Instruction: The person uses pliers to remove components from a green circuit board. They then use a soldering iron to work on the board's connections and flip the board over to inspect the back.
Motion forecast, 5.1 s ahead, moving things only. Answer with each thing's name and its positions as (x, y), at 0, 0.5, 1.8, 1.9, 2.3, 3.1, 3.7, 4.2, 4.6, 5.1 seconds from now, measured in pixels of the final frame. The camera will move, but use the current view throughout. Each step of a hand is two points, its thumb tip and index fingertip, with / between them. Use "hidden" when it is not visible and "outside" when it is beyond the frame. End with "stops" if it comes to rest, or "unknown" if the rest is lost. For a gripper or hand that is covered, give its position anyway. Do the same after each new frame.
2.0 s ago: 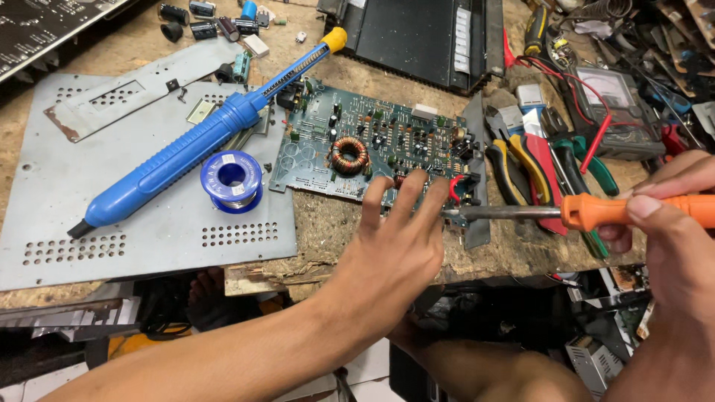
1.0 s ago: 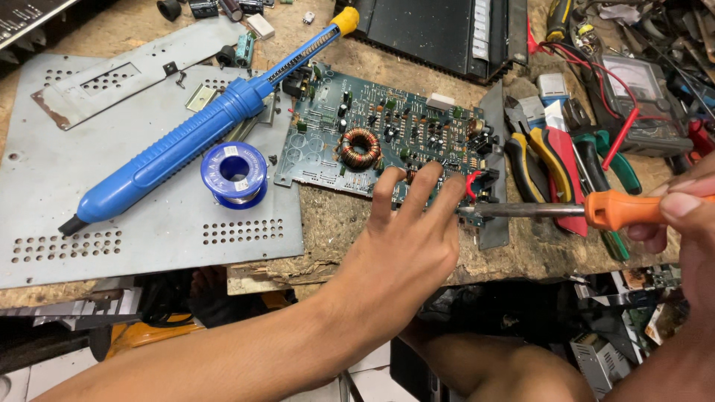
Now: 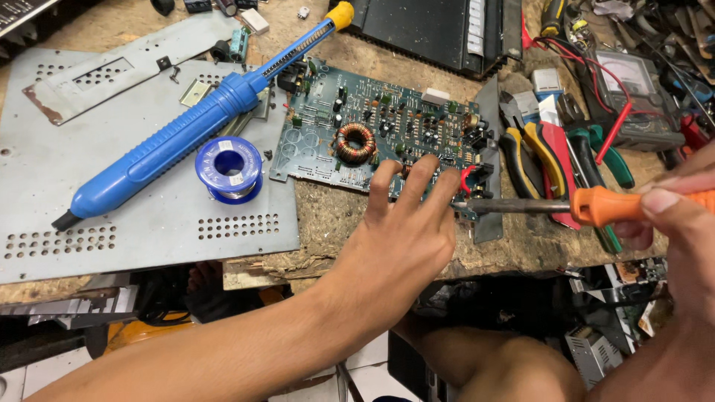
orange-handled soldering iron: (604, 205) (611, 197) (610, 205) (610, 203) (611, 196) (611, 216) (614, 211) (610, 204) (611, 200) (621, 208)
left hand: (405, 244)/(430, 223) (403, 258)/(436, 226) (408, 241)/(437, 219) (408, 242)/(436, 224) (407, 245)/(441, 218) (416, 228)/(438, 214) (429, 227)/(445, 215) (429, 229)/(446, 219) (410, 238)/(437, 226) (417, 234)/(438, 220)
right hand: (656, 193)/(641, 198) (661, 186)/(663, 176) (659, 194)/(644, 199) (661, 191)/(656, 185) (661, 182)/(663, 172) (654, 220)/(664, 196) (669, 215)/(669, 186) (661, 197)/(652, 181) (656, 184)/(669, 176) (674, 198)/(677, 189)

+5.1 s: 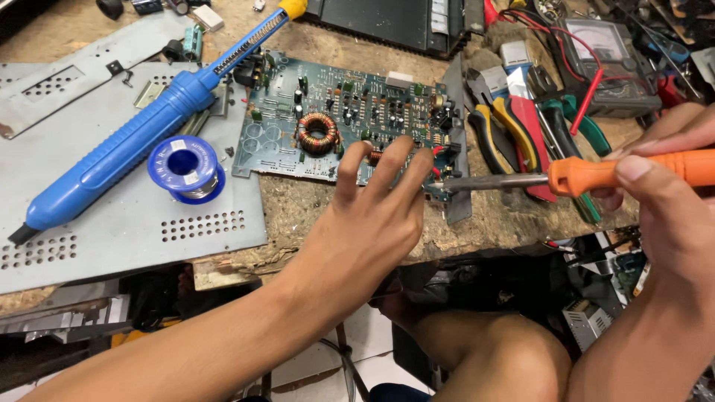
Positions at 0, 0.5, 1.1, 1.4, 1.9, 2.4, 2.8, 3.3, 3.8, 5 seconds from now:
orange-handled soldering iron: (583, 175) (582, 173) (580, 173) (576, 175) (573, 177) (692, 121) outside (564, 172) (502, 180) (684, 236)
left hand: (381, 219)/(402, 202) (383, 216)/(401, 201) (384, 214)/(405, 197) (383, 215)/(402, 201) (392, 206)/(409, 188) (377, 213)/(392, 201) (371, 214)/(396, 198) (400, 205)/(401, 194) (398, 202)/(400, 189) (400, 191)/(392, 194)
right hand: (632, 160)/(636, 151) (631, 162)/(635, 150) (627, 159)/(626, 149) (627, 160)/(628, 150) (623, 154)/(620, 153) outside/(686, 132) outside (496, 198)/(534, 197) (471, 211)/(476, 211) (686, 280)/(681, 259)

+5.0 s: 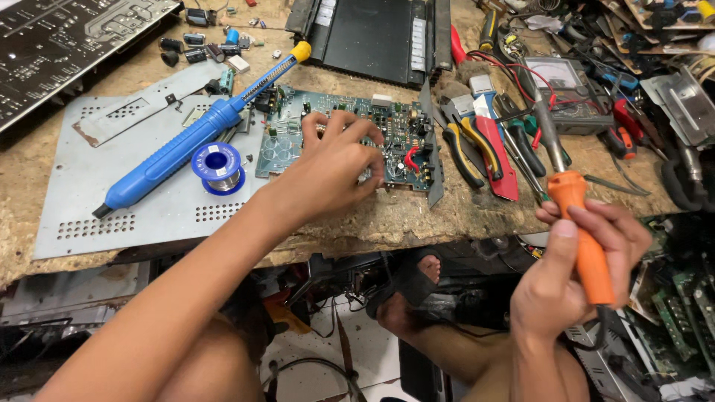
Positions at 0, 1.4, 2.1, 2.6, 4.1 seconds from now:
orange-handled soldering iron: (569, 192) (501, 197) (504, 162) (509, 164) (511, 175)
left hand: (378, 181)/(373, 185) (376, 205)/(380, 201) (368, 197)/(373, 203) stops
right hand: (571, 222)/(573, 211) (520, 186)/(537, 196) (521, 144)/(533, 149) (527, 145)/(541, 153) (531, 161)/(549, 167)

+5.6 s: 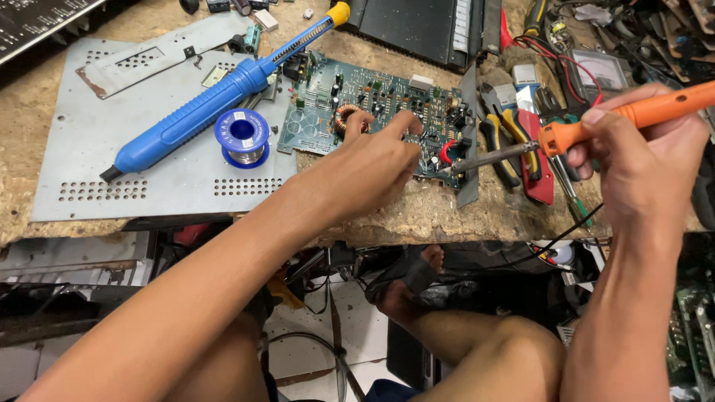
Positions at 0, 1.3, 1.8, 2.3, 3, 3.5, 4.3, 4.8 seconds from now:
orange-handled soldering iron: (566, 136) outside outside outside outside stops
yellow and black pliers: (503, 131) (503, 131) (503, 131) (503, 131) (501, 127) (549, 224) (466, 242) (471, 239)
left hand: (402, 167)/(394, 187) (427, 179)/(415, 178) (427, 178)/(420, 179) (426, 180)/(420, 180) (421, 191)/(415, 184) (421, 200)/(415, 195) (424, 196)/(415, 192) (426, 176)/(419, 183)
right hand: (588, 112)/(605, 118) outside outside outside (495, 142)/(525, 128) (574, 224)/(532, 218) (487, 231)/(462, 239) (468, 272)/(481, 266)

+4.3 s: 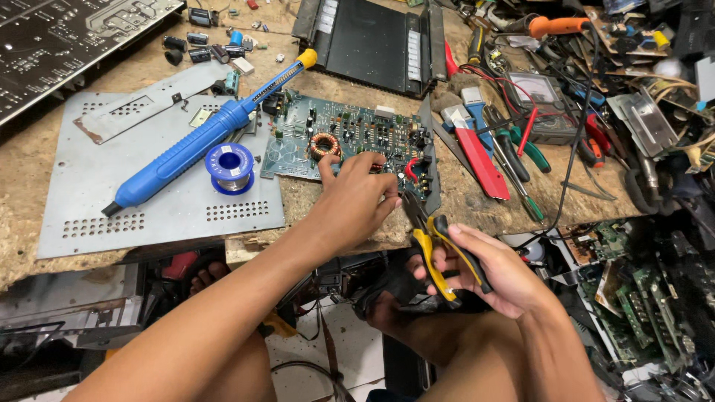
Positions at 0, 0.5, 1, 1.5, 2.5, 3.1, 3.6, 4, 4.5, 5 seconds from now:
yellow and black pliers: (436, 242) (439, 238) (427, 231) (428, 232) (431, 208) (446, 205) (480, 180) (464, 139) hidden hidden
short black wire: hidden hidden hidden hidden hidden hidden hidden hidden (400, 101) (440, 73)
left hand: (395, 205)/(387, 203) (394, 188)/(389, 195) (397, 182)/(391, 189) (396, 185)/(391, 192) (401, 180)/(394, 182) (402, 175)/(395, 178) (385, 134)/(382, 138) (377, 123)/(370, 120) (334, 107)/(381, 106) (381, 104)/(374, 92)
right hand: (451, 229)/(432, 240) (439, 267)/(450, 261) (410, 260)/(430, 251) (411, 257)/(432, 249) (420, 222)/(449, 215) (440, 211)/(449, 219) (481, 194)/(479, 178) (447, 159)/(474, 143) (404, 106)/(399, 110) (443, 75)/(447, 78)

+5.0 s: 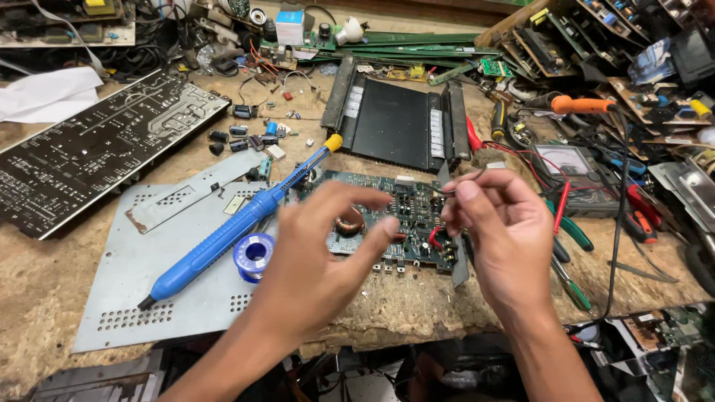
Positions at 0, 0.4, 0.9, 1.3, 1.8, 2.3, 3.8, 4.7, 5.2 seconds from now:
green circuit board with copper coil: (380, 218) (380, 218) (380, 218) (380, 218) (380, 218) (380, 218) (395, 157) (407, 191) (412, 164)
short black wire: (460, 184) (398, 185) (412, 217) (430, 218) (417, 235) hidden hidden hidden (341, 170)
left hand: (399, 226)/(393, 205) (404, 202)/(410, 203) (416, 229)/(411, 241) (428, 239)/(430, 252) (421, 247)/(417, 248) (393, 232)/(391, 238) (332, 187)/(335, 184) (319, 176)/(325, 172) (343, 190)/(347, 185)
right hand: (463, 187)/(467, 188) (433, 203)/(431, 199) (425, 225)/(414, 215) (428, 227)/(432, 226) (445, 221)/(438, 190) (452, 283)/(448, 264) (510, 122)/(496, 117) (522, 183)/(532, 153) (521, 171)/(519, 180)

